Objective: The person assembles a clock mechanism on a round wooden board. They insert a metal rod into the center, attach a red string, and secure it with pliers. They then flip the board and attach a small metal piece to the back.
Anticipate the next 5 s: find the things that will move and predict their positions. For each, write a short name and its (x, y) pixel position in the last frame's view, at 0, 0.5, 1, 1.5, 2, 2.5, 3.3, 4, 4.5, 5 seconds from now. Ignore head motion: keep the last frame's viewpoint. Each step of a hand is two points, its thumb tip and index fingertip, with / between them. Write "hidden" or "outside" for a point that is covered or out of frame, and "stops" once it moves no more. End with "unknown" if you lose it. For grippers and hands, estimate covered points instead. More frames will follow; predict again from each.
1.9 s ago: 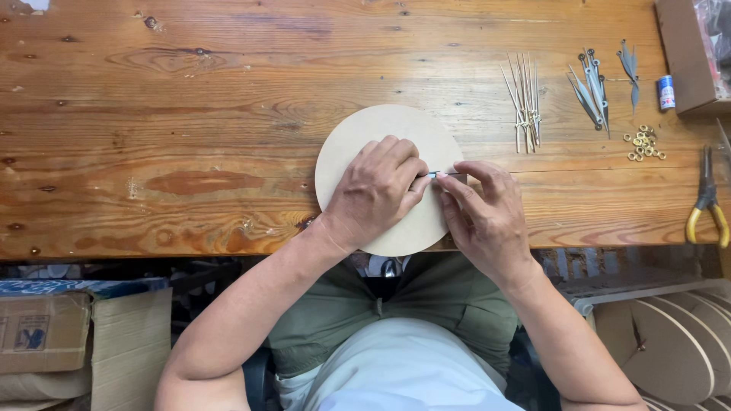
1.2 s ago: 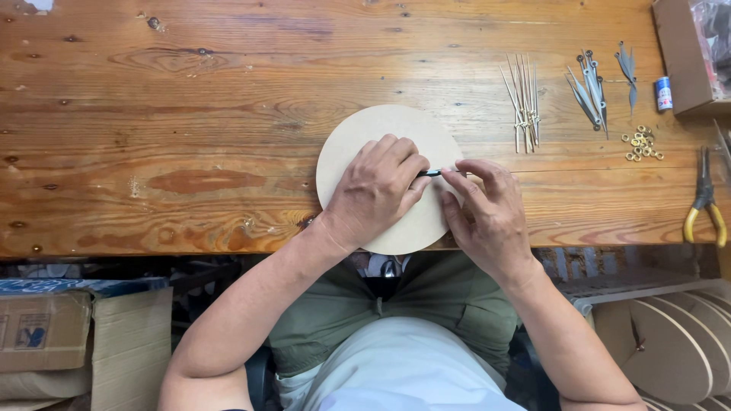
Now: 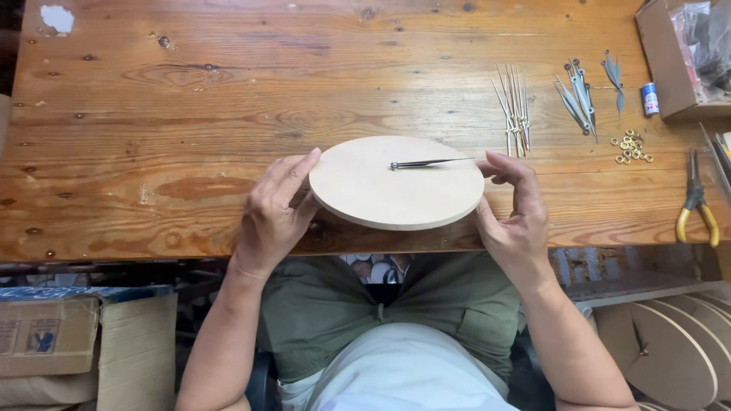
left hand: (329, 191)/(320, 151) (327, 190)/(320, 160) (325, 191)/(319, 161) (332, 205)/(330, 170) (320, 201)/(335, 171) (445, 189)/(441, 168) (454, 172)/(445, 170) (455, 171)/(446, 170) (453, 174)/(446, 170) (306, 177)/(331, 142)
right hand: (473, 191)/(492, 153) (463, 184)/(488, 151) (461, 184)/(475, 153) (476, 183)/(479, 148) (471, 171)/(466, 155) (470, 162)/(468, 172) (468, 163)/(467, 165) (466, 167)/(467, 166) (471, 162)/(467, 164) (478, 172)/(468, 160)

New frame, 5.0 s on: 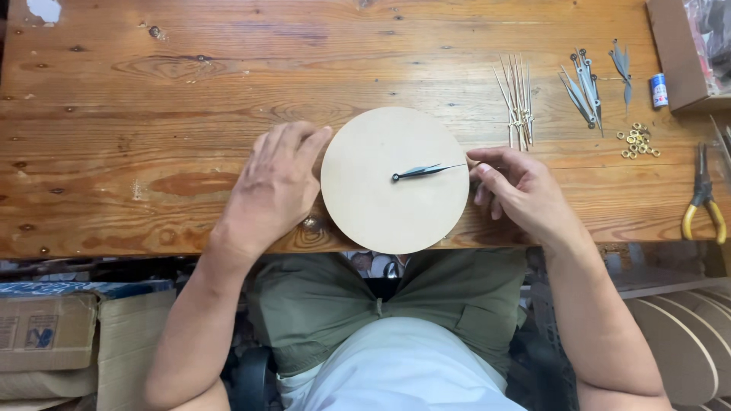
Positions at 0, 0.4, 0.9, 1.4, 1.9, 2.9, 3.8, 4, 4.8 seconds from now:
left hand: (303, 173)/(329, 137) (321, 171)/(336, 145) (311, 164)/(323, 138) (315, 163)/(324, 137) (316, 172)/(334, 144) (420, 172)/(416, 158) (424, 163)/(417, 163) (425, 162)/(416, 163) (423, 164)/(419, 157)
right hand: (481, 168)/(470, 155) (485, 162)/(473, 146) (489, 162)/(476, 145) (486, 160)/(474, 142) (478, 165)/(466, 148) (445, 159)/(462, 125) (444, 160)/(459, 127) (443, 161)/(459, 126) (450, 158)/(457, 128)

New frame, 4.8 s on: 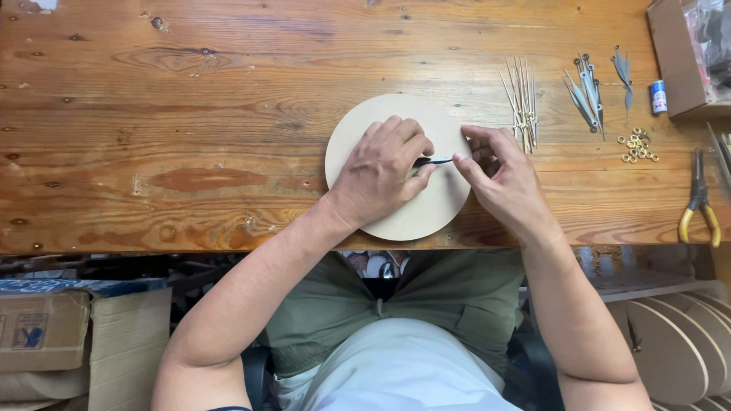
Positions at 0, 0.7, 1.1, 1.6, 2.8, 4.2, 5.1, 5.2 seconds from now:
left hand: (430, 165)/(426, 158) (450, 159)/(438, 164) (451, 156)/(440, 163) (450, 162)/(443, 160) (454, 159)/(447, 163) (299, 178)/(323, 140) (321, 170)/(320, 140) (321, 170)/(320, 139)
right hand: (456, 159)/(464, 129) (464, 157)/(465, 129) (467, 156)/(464, 128) (478, 148)/(462, 127) (463, 162)/(466, 154) (479, 161)/(470, 138) (488, 160)/(477, 140) (486, 160)/(477, 139)

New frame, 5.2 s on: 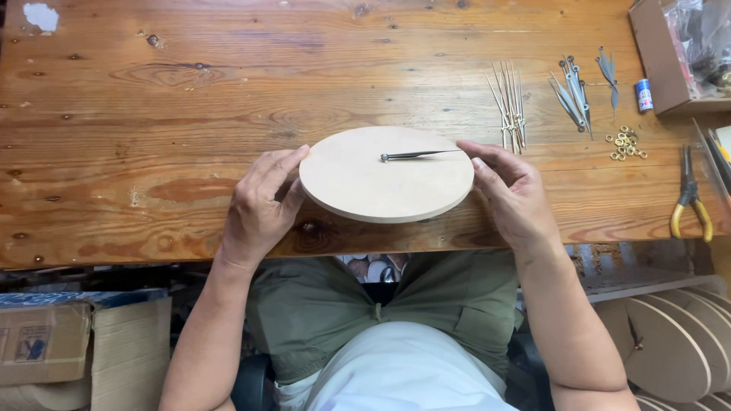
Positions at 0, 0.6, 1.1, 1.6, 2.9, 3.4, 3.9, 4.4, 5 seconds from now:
right hand: (474, 162)/(464, 142) (473, 163)/(464, 142) (476, 160)/(463, 145) (460, 175)/(470, 136) (457, 170)/(458, 153) (449, 174)/(458, 138) (429, 179)/(432, 152) (429, 178)/(432, 156) (420, 190)/(408, 163)

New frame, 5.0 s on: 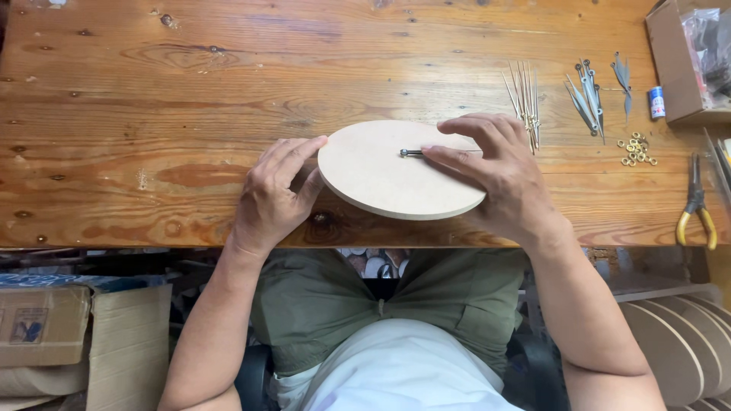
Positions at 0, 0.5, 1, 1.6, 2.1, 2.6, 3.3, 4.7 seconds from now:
round wooden clock board with dark hands: (403, 169) (402, 169) (404, 169) (405, 168) (405, 166) (414, 132) (469, 129) (399, 140)
left hand: (330, 168)/(327, 140) (329, 167)/(326, 140) (329, 169)/(327, 141) (331, 170)/(327, 141) (331, 168)/(327, 140) (329, 158)/(325, 120) (393, 192)/(385, 163) (345, 155)/(328, 120)
right hand: (436, 185)/(427, 157) (439, 186)/(424, 159) (450, 182)/(442, 141) (464, 174)/(486, 129) (464, 192)/(489, 127) (500, 146)/(496, 94) (547, 116)/(552, 50) (476, 146)/(469, 128)

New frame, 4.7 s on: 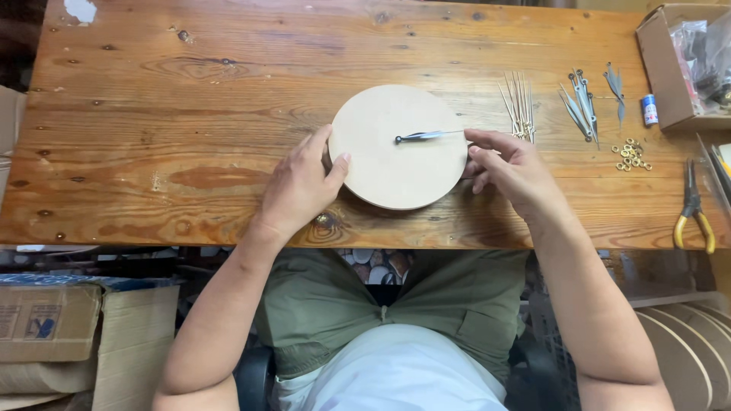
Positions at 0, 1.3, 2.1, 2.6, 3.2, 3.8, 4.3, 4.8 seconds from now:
thin gold second hand: hidden hidden hidden hidden (532, 120) (528, 102) (441, 86) (442, 62)
left hand: (347, 160)/(331, 127) (400, 151)/(398, 142) (382, 113)/(361, 125) (379, 114)/(361, 125) (380, 112)/(360, 125) (383, 111)/(364, 126) (427, 128)/(419, 95) (421, 99)/(420, 92)
right hand: (472, 152)/(466, 134) (422, 153)/(423, 134) (541, 123)/(542, 123) (547, 131)/(546, 131) (539, 132)/(540, 134) (531, 110)/(533, 108) (447, 88)/(448, 84) (440, 75)/(440, 72)

